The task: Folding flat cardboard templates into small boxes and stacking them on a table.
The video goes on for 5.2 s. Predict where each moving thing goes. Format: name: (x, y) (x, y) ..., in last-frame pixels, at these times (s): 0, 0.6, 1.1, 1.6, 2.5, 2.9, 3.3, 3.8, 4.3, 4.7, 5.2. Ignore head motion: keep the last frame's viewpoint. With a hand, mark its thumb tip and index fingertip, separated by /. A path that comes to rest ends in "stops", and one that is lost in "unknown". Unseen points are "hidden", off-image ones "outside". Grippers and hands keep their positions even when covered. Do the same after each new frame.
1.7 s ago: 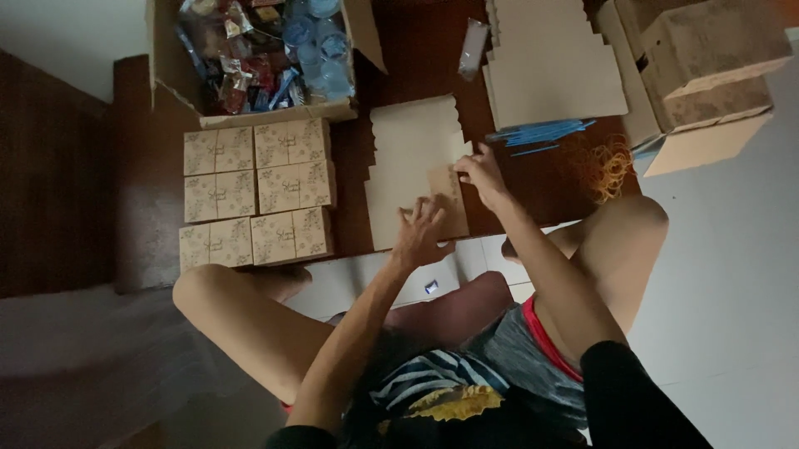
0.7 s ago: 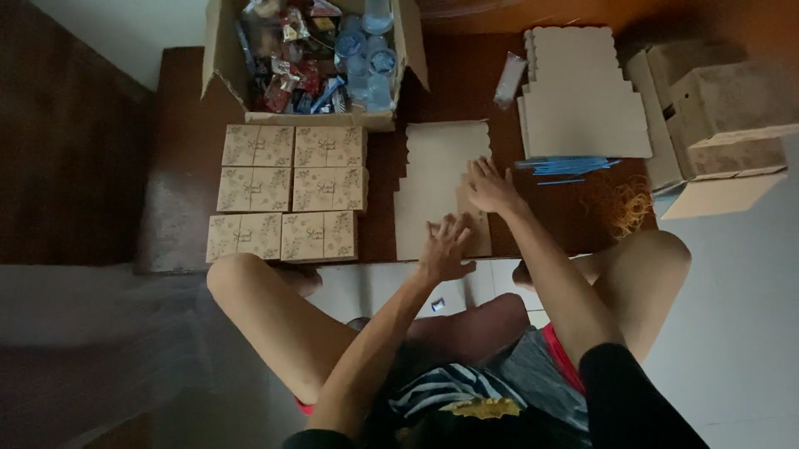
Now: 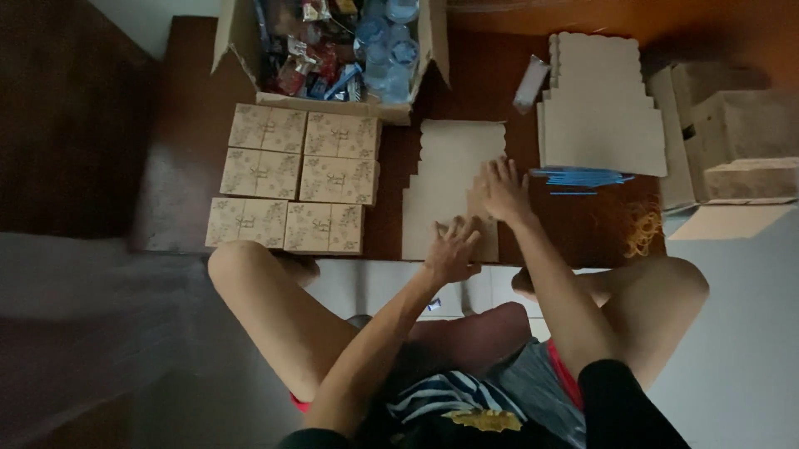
left hand: (477, 268)/(475, 239) (473, 256)/(476, 236) stops
right hand: (483, 181)/(490, 163) (493, 174)/(510, 152) (487, 168)/(510, 133) (483, 174)/(501, 140) (477, 147)/(486, 125) (484, 169)/(487, 151) (484, 179)/(487, 157) (487, 132)/(490, 120) (492, 112)/(500, 115) (487, 112)/(486, 111) (490, 123)/(504, 118)

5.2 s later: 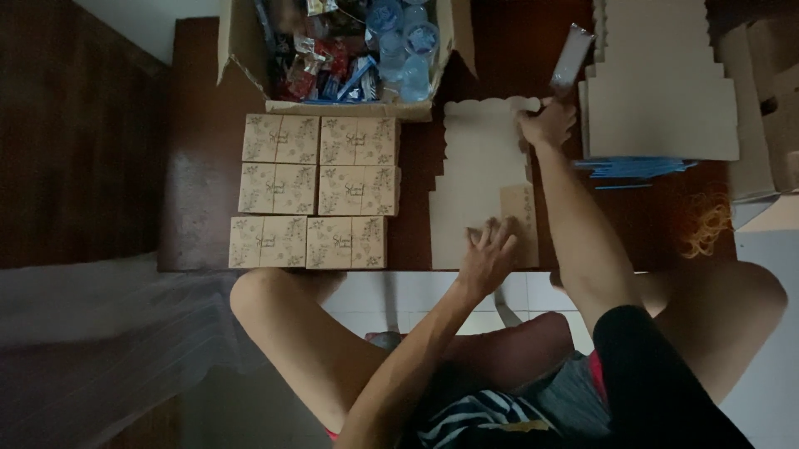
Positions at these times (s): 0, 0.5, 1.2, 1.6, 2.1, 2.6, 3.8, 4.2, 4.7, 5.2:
left hand: (513, 260)/(510, 242) (507, 263)/(509, 244) (507, 256)/(511, 241) (496, 260)/(505, 226) (471, 258)/(481, 220) (501, 263)/(501, 231) (467, 255)/(425, 217) (459, 259)/(428, 222) (474, 265)/(432, 217) (470, 263)/(435, 224)
right hand: (523, 114)/(540, 106) (500, 126)/(523, 105) (535, 126)/(528, 142) (523, 223)/(538, 234) (463, 248)/(479, 213) (478, 234)/(494, 210) (513, 228)/(535, 197) (493, 261)/(489, 230) (483, 272)/(492, 230) (469, 261)/(499, 219)

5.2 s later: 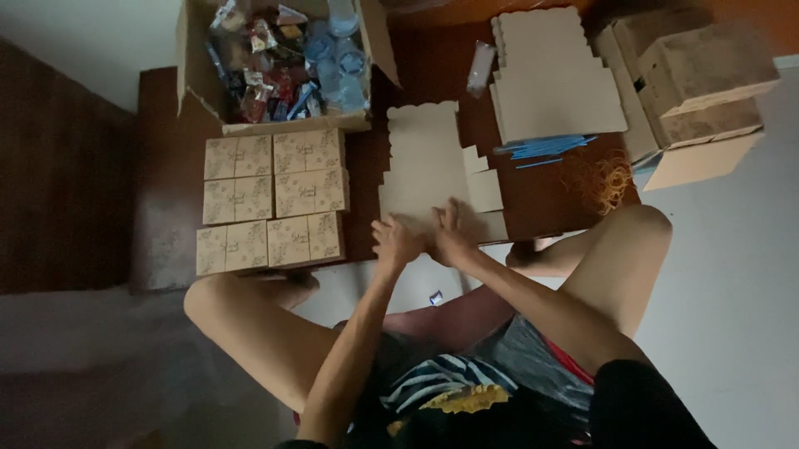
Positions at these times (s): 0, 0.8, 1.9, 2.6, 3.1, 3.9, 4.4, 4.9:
left hand: (424, 247)/(388, 216) (398, 208)/(384, 216) (435, 279)/(424, 243) (427, 272)/(417, 246) (444, 281)/(425, 240) (442, 251)/(423, 235) (396, 204)/(379, 208) (416, 211)/(415, 201)
right hand: (418, 239)/(440, 200) (428, 248)/(434, 207) (429, 233)/(437, 205) (439, 231)/(436, 205) (436, 233)/(436, 209) (440, 238)/(433, 211) (446, 238)/(433, 212) (452, 242)/(436, 196)

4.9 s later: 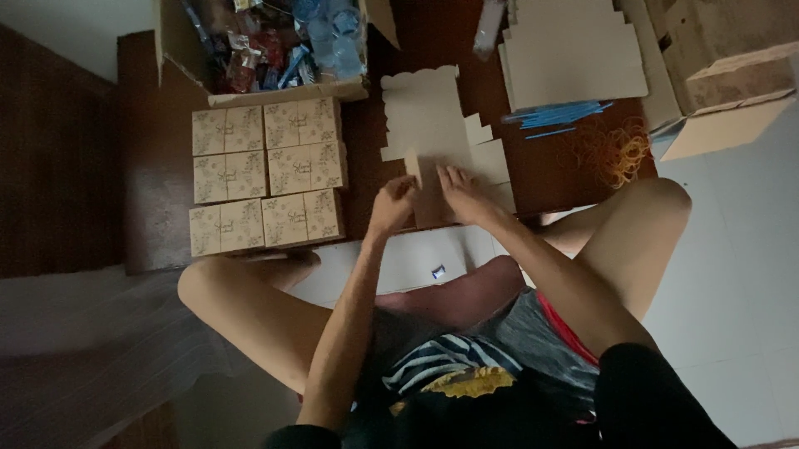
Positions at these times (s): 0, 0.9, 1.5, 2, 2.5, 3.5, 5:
left hand: (417, 190)/(416, 178) (427, 189)/(416, 159) (430, 229)/(418, 201) (411, 178)/(395, 165) (397, 155)/(376, 155) (417, 161)/(409, 139) (413, 122)/(389, 121)
right hand: (455, 221)/(439, 172) (443, 213)/(432, 181) (448, 217)/(434, 183) (446, 194)/(428, 167) (436, 194)/(426, 161) (434, 193)/(430, 160) (427, 197)/(427, 154)

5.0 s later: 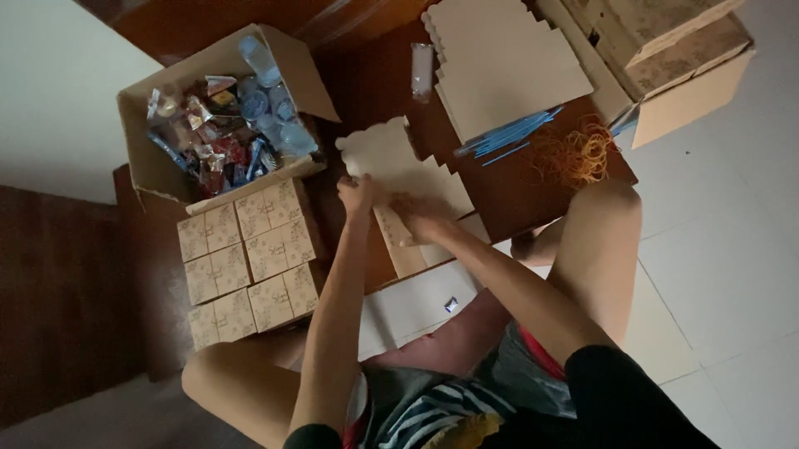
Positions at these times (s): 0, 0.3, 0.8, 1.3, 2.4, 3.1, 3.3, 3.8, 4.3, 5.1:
left hand: (373, 174)/(353, 177) (358, 181)/(356, 176) (385, 192)/(360, 169) (383, 184)/(367, 162) (395, 196)/(375, 178) (364, 167)/(352, 144) (362, 163)/(334, 145) (362, 164)/(344, 142) (367, 171)/(360, 145) (415, 293)/(411, 263)

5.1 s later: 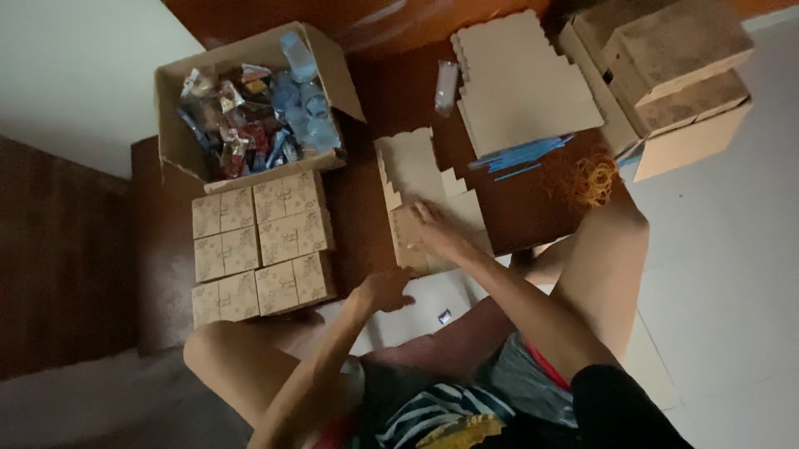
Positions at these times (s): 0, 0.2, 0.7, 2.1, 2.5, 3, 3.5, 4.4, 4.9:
brown cardboard box template: (421, 201) (422, 201) (419, 205) (415, 202) (410, 199) (412, 207) (412, 205) (398, 229) (395, 229)
left hand: (418, 300)/(417, 271) (415, 327)/(427, 298) (433, 290)/(447, 273) (408, 266)/(401, 244) (412, 261)/(402, 253) (401, 263)/(404, 259) (380, 258)/(379, 255) (436, 273)/(426, 278) (437, 267)/(434, 272)
right hand: (412, 249)/(412, 208) (411, 250)/(411, 211) (410, 258)/(410, 214) (437, 241)/(425, 224) (413, 257)/(430, 245) (434, 254)/(444, 256) (467, 244)/(467, 244) (455, 249)/(459, 246) (432, 241)/(430, 236)

